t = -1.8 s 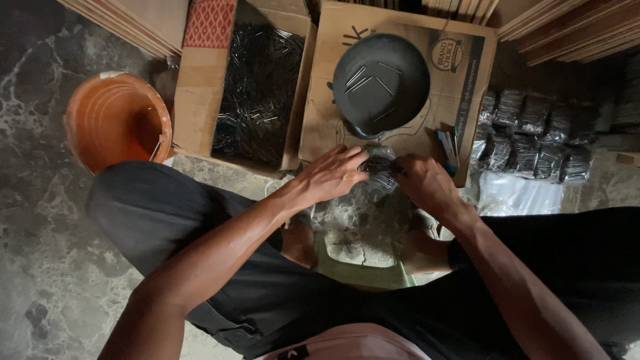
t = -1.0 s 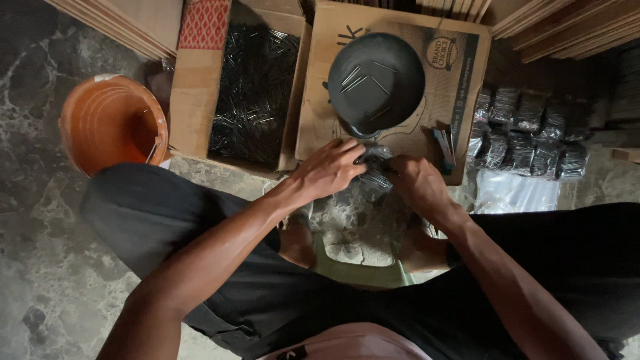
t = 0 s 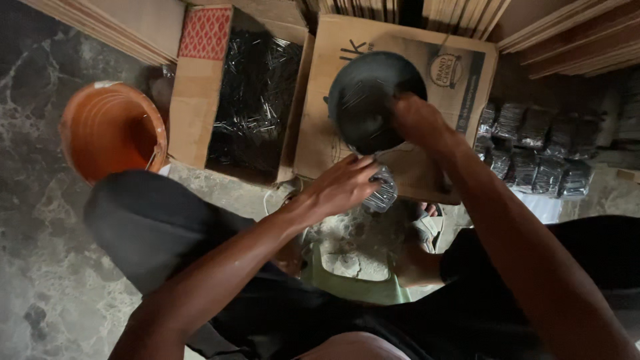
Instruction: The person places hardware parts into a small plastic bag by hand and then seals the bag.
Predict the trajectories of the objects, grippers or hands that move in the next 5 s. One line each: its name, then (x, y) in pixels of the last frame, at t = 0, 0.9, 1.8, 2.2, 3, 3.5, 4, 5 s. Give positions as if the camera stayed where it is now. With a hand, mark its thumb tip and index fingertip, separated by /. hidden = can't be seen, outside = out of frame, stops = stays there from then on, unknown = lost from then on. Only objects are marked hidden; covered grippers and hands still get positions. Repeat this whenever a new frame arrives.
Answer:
small bunch of metal nails: (356, 100) (356, 100) (356, 100) (388, 87) (361, 112) (384, 184) hidden hidden
left hand: (372, 186)/(372, 186) (348, 189)/(358, 185) (350, 197)/(353, 194) (347, 190)/(349, 189) (344, 186)/(350, 186) (347, 193)/(350, 192) (342, 191)/(353, 188) (344, 185)/(351, 185)
right hand: (394, 107)/(397, 115) (375, 199)/(385, 188) (382, 145)/(395, 142) (390, 90)/(394, 86) (365, 126)/(379, 115) (379, 194)/(387, 178) (381, 199)/(391, 189) (360, 111)/(354, 104)

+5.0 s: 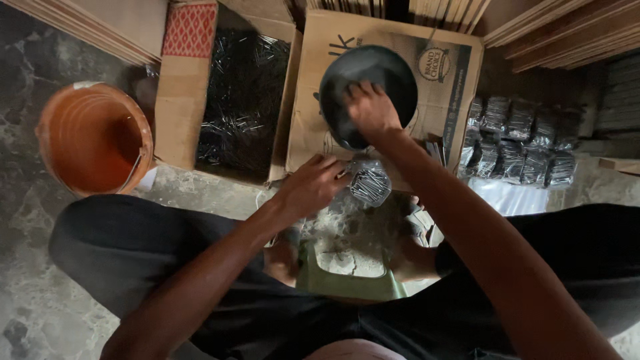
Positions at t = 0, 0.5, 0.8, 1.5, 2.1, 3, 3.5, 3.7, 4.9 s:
small clear plastic bag of nails: (369, 182) (370, 182) (369, 184) (370, 184) (372, 184) (371, 183) (374, 184) (376, 180) (412, 179)
small bunch of metal nails: (350, 94) (364, 111) (382, 172) hidden hidden hidden hidden hidden hidden
left hand: (339, 179)/(346, 178) (341, 185)/(348, 183) (344, 185)/(351, 181) (348, 193)/(350, 190) (349, 191)/(353, 186) (351, 190)/(357, 182) (360, 183)/(356, 171) (360, 178)/(358, 176) (402, 174)/(396, 172)
right hand: (351, 104)/(346, 97) (358, 125)/(381, 117) (377, 177)/(393, 167) (379, 191)/(386, 182) (388, 189)/(389, 178) (381, 191)/(384, 182) (389, 202)/(394, 199) (399, 186)/(390, 200) (416, 179)/(419, 173)

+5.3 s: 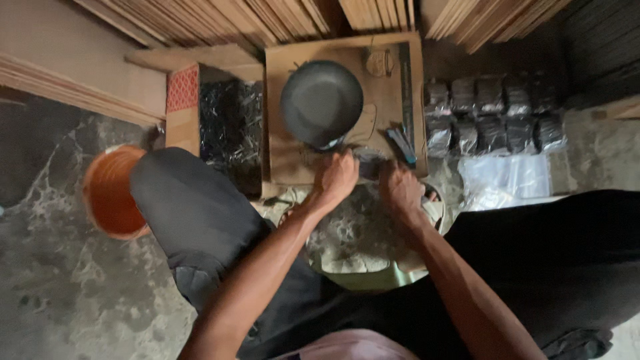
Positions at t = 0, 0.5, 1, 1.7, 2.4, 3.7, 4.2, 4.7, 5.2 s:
small clear plastic bag of nails: (369, 164) (372, 157) (380, 156) (382, 160) (382, 159) (386, 169) stops
left hand: (356, 161)/(350, 156) (352, 156)/(352, 157) (363, 151)/(357, 135) (372, 147)/(365, 142) (365, 155)/(360, 151) (370, 191)/(366, 152) (366, 190)/(368, 156) (368, 188)/(368, 157) (366, 188)/(363, 156)
right hand: (388, 170)/(388, 171) (387, 159)/(400, 167) (388, 160)/(399, 166) (404, 178)/(400, 148) (404, 158)/(403, 150) (407, 172)/(408, 173) (383, 184)/(373, 168) (379, 193)/(381, 183) (378, 188)/(388, 185)

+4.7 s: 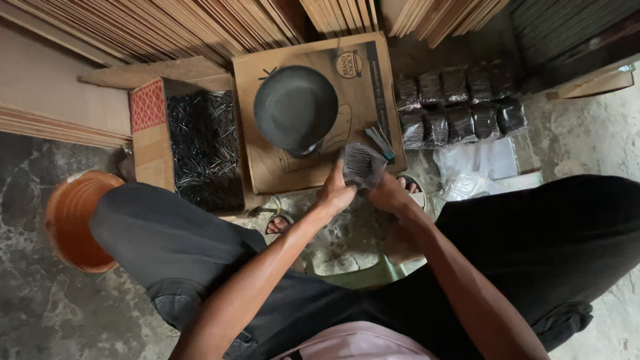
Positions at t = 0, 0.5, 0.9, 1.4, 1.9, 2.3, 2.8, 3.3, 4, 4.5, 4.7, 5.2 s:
small clear plastic bag of nails: (363, 165) (364, 167) (361, 167) (358, 163) (358, 163) (360, 168) (361, 168) (360, 167) (360, 163) (355, 156) (355, 153) (358, 151)
left hand: (352, 188)/(348, 156) (351, 188)/(343, 156) (350, 189)/(348, 159) (350, 188)/(350, 159) (350, 182)/(347, 153) (350, 181)/(350, 143) (349, 179)/(351, 146) (351, 180)/(352, 143) (357, 170)/(355, 153) (350, 151)/(350, 146) stops
right hand: (363, 191)/(364, 181) (361, 186)/(370, 182) (350, 187)/(363, 163) (360, 179)/(364, 165) (360, 185)/(364, 173) (351, 185)/(361, 141) (352, 185)/(355, 146) (359, 188)/(357, 141) (368, 165)/(372, 156) (364, 156)/(371, 159) (368, 148)/(374, 158) (362, 151)/(364, 142)

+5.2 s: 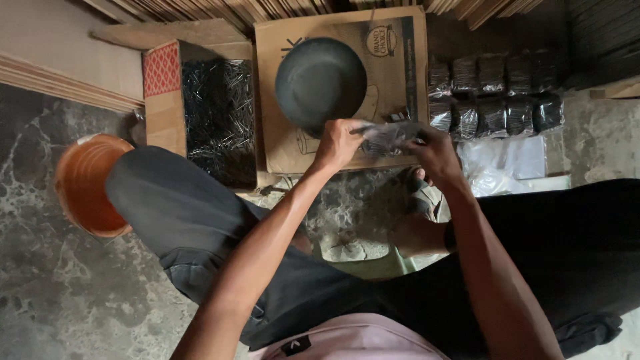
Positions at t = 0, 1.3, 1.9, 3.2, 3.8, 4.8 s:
small clear plastic bag of nails: (387, 139) (389, 163) (390, 165) (393, 149) (391, 149) (386, 144)
left hand: (374, 135)/(377, 127) (372, 174)/(380, 172) (380, 180)/(387, 183) (395, 156)/(393, 154) (396, 168)/(396, 169) (394, 156)/(397, 156)
right hand: (393, 139)/(396, 130) (413, 171)/(408, 162) (415, 178)/(409, 174) (387, 193)/(382, 175) (387, 190)/(392, 183) (390, 179)/(394, 170)

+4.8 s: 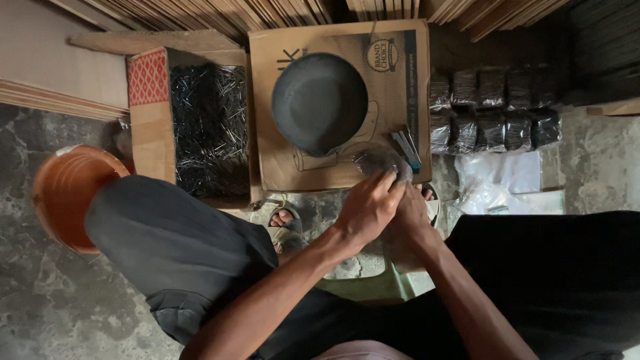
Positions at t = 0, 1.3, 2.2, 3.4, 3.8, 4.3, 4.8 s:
small clear plastic bag of nails: (386, 165) (391, 149) (392, 161) (397, 173) (401, 172) (400, 158) (397, 153)
left hand: (398, 188)/(401, 188) (381, 165)/(382, 158) (380, 163)/(379, 164) (380, 184)/(399, 169) (376, 176)/(384, 174) (370, 164)/(378, 159) (375, 154)/(377, 146)
right hand: (388, 196)/(392, 186) (385, 163)/(390, 160) (391, 183)/(385, 163) (414, 186)/(412, 180) (424, 181)/(420, 173) (422, 176)/(418, 173) (422, 160)/(419, 161)

